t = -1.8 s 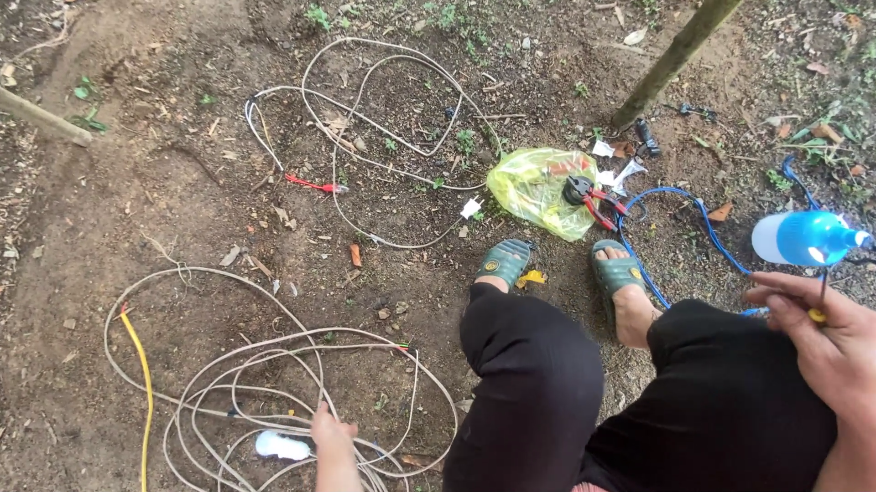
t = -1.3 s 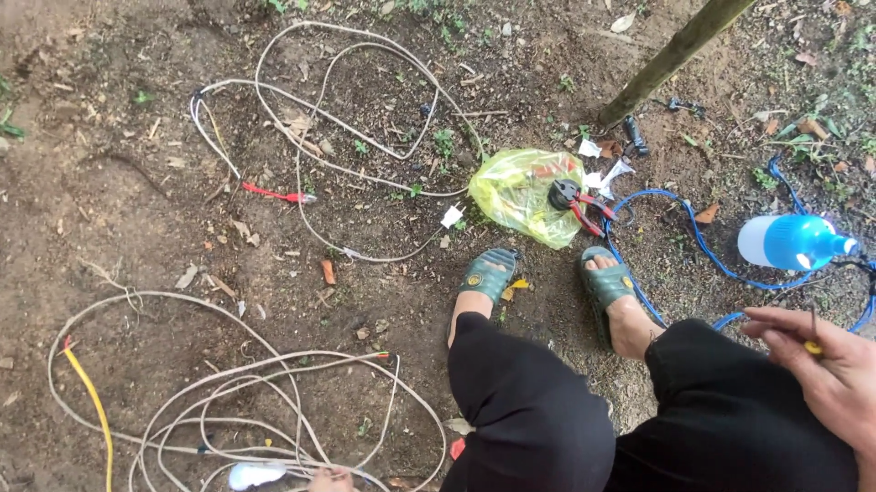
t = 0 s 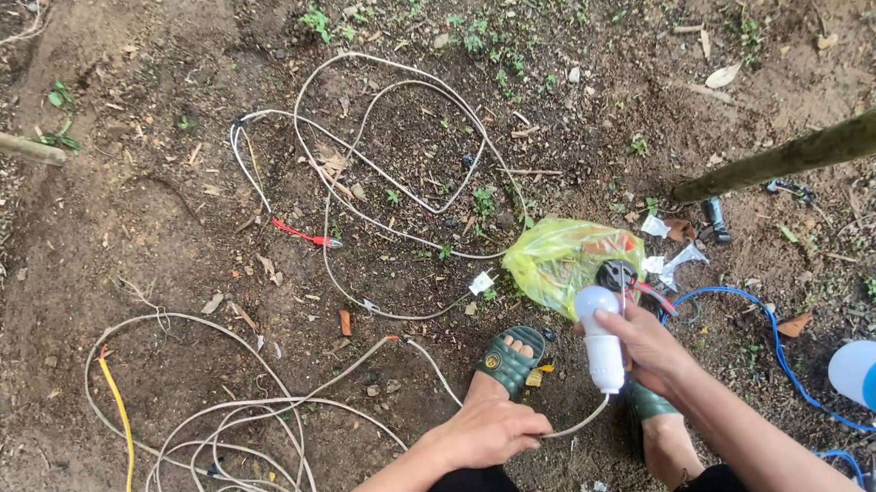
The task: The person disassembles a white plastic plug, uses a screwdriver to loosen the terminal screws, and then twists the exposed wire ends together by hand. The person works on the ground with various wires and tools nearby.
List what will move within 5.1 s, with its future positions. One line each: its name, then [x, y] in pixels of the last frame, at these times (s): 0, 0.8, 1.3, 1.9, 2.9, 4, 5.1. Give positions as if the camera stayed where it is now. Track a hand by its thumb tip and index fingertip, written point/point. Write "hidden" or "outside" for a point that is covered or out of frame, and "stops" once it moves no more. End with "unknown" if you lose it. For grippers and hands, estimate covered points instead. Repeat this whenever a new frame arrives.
white light bulb: [597, 309] [564, 265] [609, 305] [640, 344] [655, 351] [729, 250] [734, 248]
white plastic bulb socket: [605, 359] [557, 322] [556, 337] [573, 368] [578, 376] [591, 341] [605, 353]
small white socket cap: [609, 384] [563, 343] hidden hidden hidden hidden hidden
yellow and red screwdriver: hidden [651, 343] [669, 325] [704, 306] stops
long coiled beige cable: [260, 410] [332, 375] [338, 378] [343, 372] stops
left hand: [541, 445]/[542, 440] [540, 291]/[571, 292] [571, 352]/[560, 312] [589, 395]/[582, 365] [607, 410]/[583, 366] [596, 372]/[606, 324] [605, 362]/[591, 358]
right hand: [595, 314]/[588, 300] [640, 348]/[621, 327] [649, 320]/[653, 309] [602, 364]/[600, 345] [640, 390]/[618, 358] [729, 260]/[736, 256] [589, 363]/[628, 354]

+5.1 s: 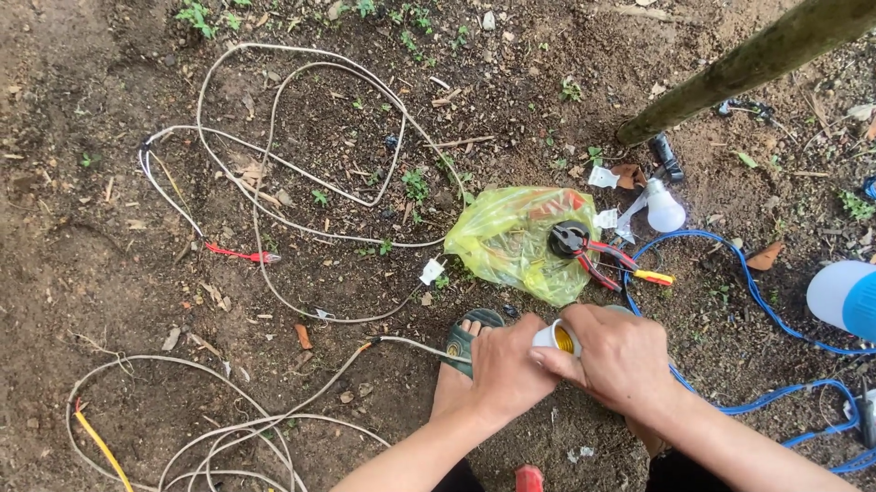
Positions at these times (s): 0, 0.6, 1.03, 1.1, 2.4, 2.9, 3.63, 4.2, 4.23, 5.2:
white plastic bulb socket: [556, 340] [559, 370] [562, 378] [561, 382] [587, 354] [587, 362] [590, 334] [521, 282] [521, 282] [474, 279]
small white socket cap: hidden hidden hidden hidden [569, 359] [564, 368] [479, 346] [415, 330] stops
left hand: [559, 350]/[544, 347] [574, 419]/[565, 405] [572, 417]/[568, 405] [573, 432]/[572, 418] [588, 375]/[569, 309] [565, 355]/[591, 344] [578, 364]/[574, 310] [531, 318]/[532, 274] [531, 318]/[531, 275] [472, 278]/[480, 275]
right hand: [535, 357]/[582, 337] [548, 387]/[554, 350] [554, 390]/[553, 367] [558, 401]/[552, 381] [586, 346]/[584, 340] [595, 369]/[588, 361] [597, 334]/[572, 306] [646, 289]/[652, 281] stops

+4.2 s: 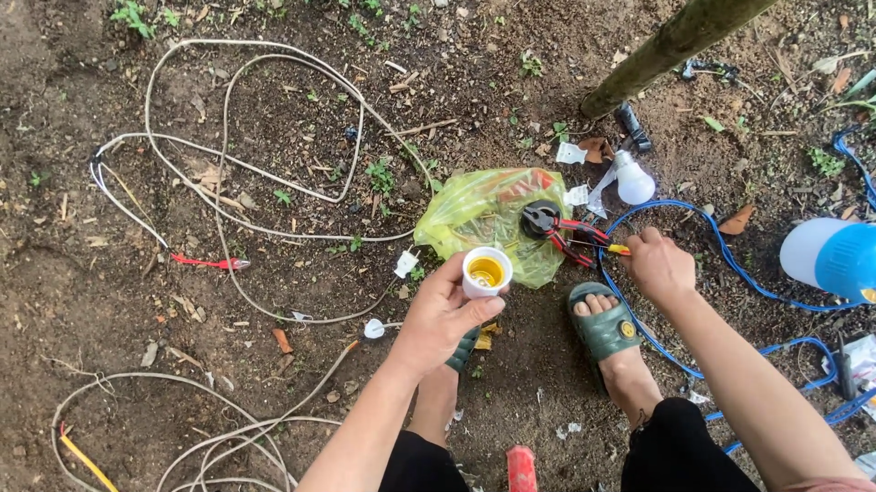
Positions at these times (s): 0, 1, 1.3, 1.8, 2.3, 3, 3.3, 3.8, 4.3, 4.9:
white plastic bulb socket: [486, 271] [441, 270] [437, 273] [436, 276] [443, 279] stops
yellow and red screwdriver: [619, 250] [616, 254] [633, 261] [535, 322] [528, 320] [537, 346] [523, 318] [528, 320] [532, 315] [535, 303]
left hand: [498, 307]/[496, 262] [439, 270]/[448, 266] [436, 272]/[441, 263] [441, 278]/[432, 253] [438, 274]/[442, 257] [449, 271]/[445, 253] [451, 273]/[447, 256] [446, 271]/[440, 255] [445, 272]/[442, 253] [436, 272]/[442, 259]
right hand: [622, 263]/[630, 254] [623, 264]/[630, 255] [628, 271]/[640, 262] [545, 323]/[521, 324] [532, 323]/[510, 319] [534, 333]/[501, 346] [533, 329]/[518, 323] [531, 328]/[522, 319] [533, 320]/[526, 310] [538, 309]/[537, 300]

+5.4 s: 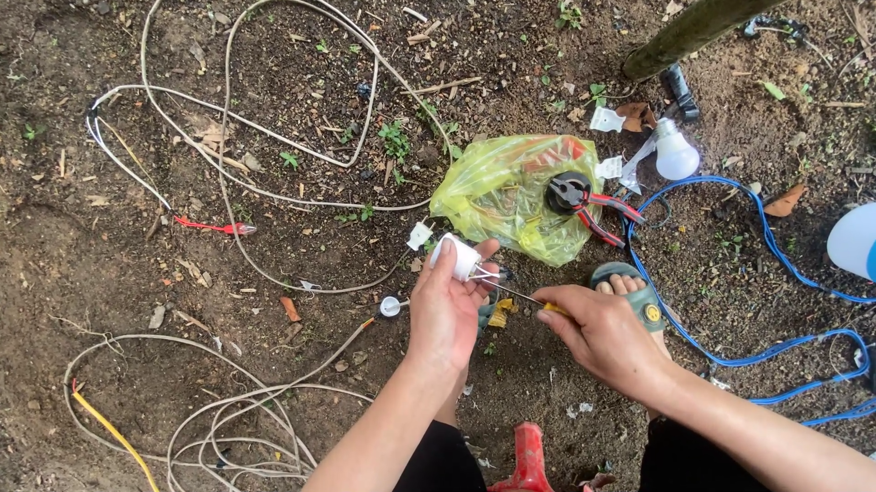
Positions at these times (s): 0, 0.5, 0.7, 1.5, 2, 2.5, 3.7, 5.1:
white plastic bulb socket: [457, 257] [464, 257] [463, 258] [455, 259] [453, 258] [454, 261] [476, 208] [521, 207]
small white socket cap: [390, 306] [390, 306] [390, 306] [390, 306] [390, 306] [390, 306] [390, 306] [466, 359]
yellow and red screwdriver: [550, 307] [539, 314] [532, 294] [549, 293] [545, 301] [557, 305] [564, 326] [479, 359]
left hand: [443, 247]/[458, 239] [461, 249]/[465, 238] [457, 250]/[462, 240] [444, 248]/[450, 240] [437, 248]/[449, 239] [448, 249]/[451, 243] [471, 208]/[461, 210] [460, 368]/[466, 345]
right hand: [542, 312]/[533, 297] [541, 316]/[520, 314] [554, 306]/[534, 291] [542, 302]/[538, 286] [540, 305]/[535, 293] [542, 318]/[542, 292] [531, 334]/[523, 336] [480, 394]/[472, 337]

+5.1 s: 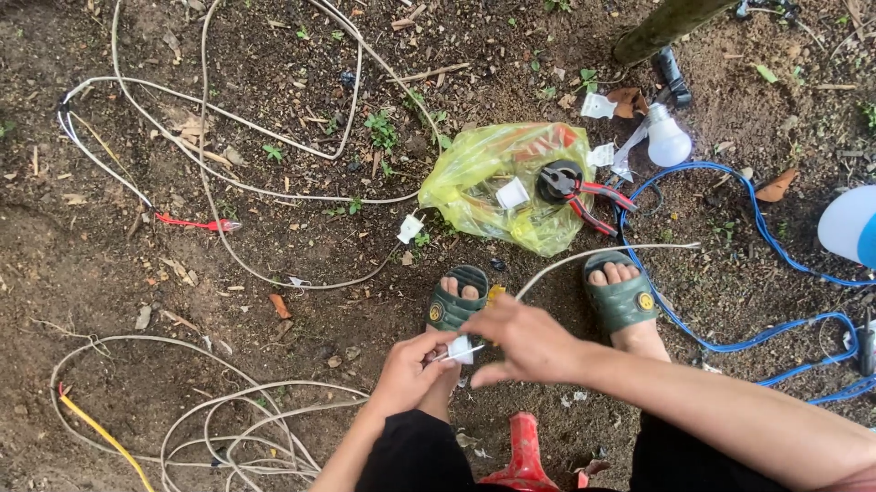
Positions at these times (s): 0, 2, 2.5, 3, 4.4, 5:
small white socket cap: [460, 351] [541, 219] stops
yellow and red screwdriver: [474, 350] hidden hidden hidden [608, 297] [615, 235]
long coiled beige cable: [253, 403] [243, 385] stops
beige cable with white plug: [244, 123] [244, 123] [244, 123] [228, 118] [248, 204] [254, 210]
red plug with short red wires: [213, 222] [213, 222] [198, 228] [139, 250] [597, 321] [497, 165]
left hand: [454, 359]/[460, 336] [282, 260]/[264, 246] [249, 246]/[213, 210] [229, 245]/[198, 230] [470, 306]/[477, 303] [491, 303]/[490, 299]

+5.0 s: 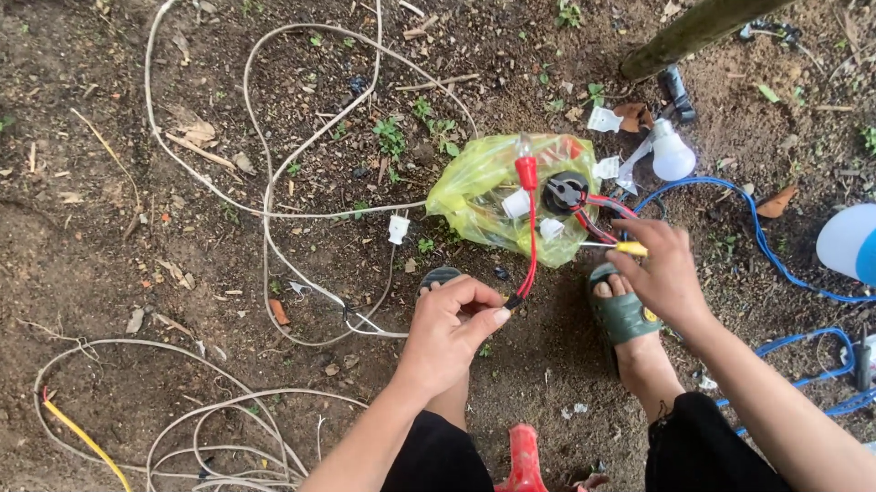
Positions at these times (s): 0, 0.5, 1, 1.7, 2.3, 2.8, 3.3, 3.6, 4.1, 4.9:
yellow and red screwdriver: [626, 247] [639, 227] stops
red plug with short red wires: [526, 172] [565, 211] [566, 213] [550, 217] [530, 203] [540, 203] [534, 211] [545, 207] [533, 202] [552, 219]
left hand: [507, 313]/[505, 309] [525, 328]/[520, 328] [521, 315]/[513, 325] [533, 321]/[528, 316] [528, 309]/[519, 328] [523, 300]/[516, 332] [530, 308]/[528, 324] [532, 304]/[527, 328] [533, 306]/[530, 325] [532, 298]/[524, 323]
right hand: [609, 260]/[615, 226] [539, 325]/[536, 327] [550, 330]/[578, 288] [547, 323]/[545, 312] [546, 323]/[544, 318] [552, 318]/[545, 309] [552, 316]/[550, 319] [553, 316]/[556, 322] [553, 313]/[554, 316] [554, 308]/[549, 310]

